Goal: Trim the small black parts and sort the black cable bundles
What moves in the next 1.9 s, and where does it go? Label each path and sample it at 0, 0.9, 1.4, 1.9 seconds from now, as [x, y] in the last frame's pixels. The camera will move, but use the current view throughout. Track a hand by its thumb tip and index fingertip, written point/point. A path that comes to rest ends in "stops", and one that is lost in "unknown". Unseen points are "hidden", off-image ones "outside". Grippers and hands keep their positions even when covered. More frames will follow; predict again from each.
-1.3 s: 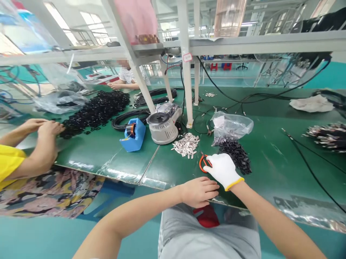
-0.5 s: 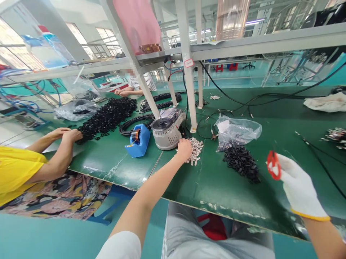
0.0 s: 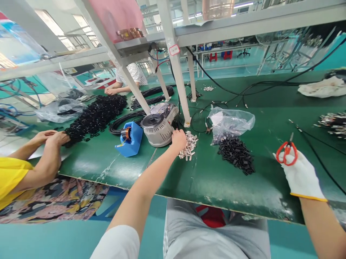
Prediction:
left hand: [183, 137]/[182, 134] [183, 136]/[183, 133] [182, 133]/[183, 134] [191, 131]/[188, 130]

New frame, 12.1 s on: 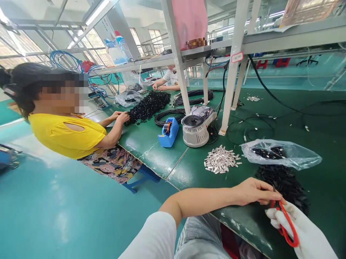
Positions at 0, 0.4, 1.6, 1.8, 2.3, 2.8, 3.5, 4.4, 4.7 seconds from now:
red-handled scissors: hidden [274, 222] [286, 211] [286, 209] [284, 210] [284, 209] [282, 209] stops
left hand: [283, 201]/[278, 206] [280, 204]/[282, 208] [280, 191]/[278, 189] [280, 191]/[279, 188] [282, 193]/[276, 188] [283, 192]/[274, 186] [282, 192]/[274, 187] [281, 192]/[275, 192] [281, 192]/[275, 193]

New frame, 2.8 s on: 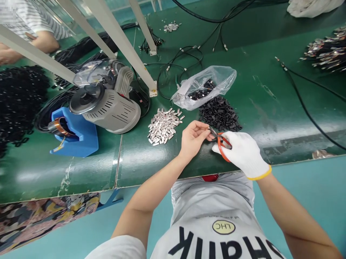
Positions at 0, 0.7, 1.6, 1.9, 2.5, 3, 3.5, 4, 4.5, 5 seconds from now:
small black connector part: [209, 128] [210, 129] [210, 130] [210, 130] [211, 130] [212, 131] [212, 131] [214, 132] [213, 131] [215, 134]
left hand: [213, 131]/[207, 128] [213, 131]/[208, 129] [213, 131]/[210, 132] [212, 131]/[211, 133] [213, 130]/[213, 132] [215, 133]/[214, 136] [214, 132]/[214, 135] [217, 134]/[215, 138] [217, 133]/[215, 136] [219, 136]/[217, 140]

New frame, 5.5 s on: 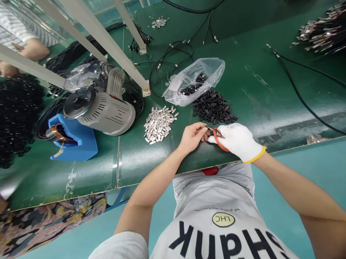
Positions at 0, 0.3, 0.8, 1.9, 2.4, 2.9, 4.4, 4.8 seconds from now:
red-handled scissors: [217, 135] [216, 138] [225, 136] [219, 136] [217, 135] stops
left hand: [210, 128]/[210, 131] [210, 126]/[211, 128] [208, 126]/[210, 124] [207, 127]/[205, 122] [205, 125]/[206, 122] [206, 126]/[205, 123] [207, 128]/[206, 128] [206, 127]/[205, 128]
right hand: [211, 138]/[224, 136] [210, 141]/[221, 138] [218, 136]/[228, 140] [213, 139]/[226, 140] [213, 138]/[225, 139] [211, 140]/[223, 139] stops

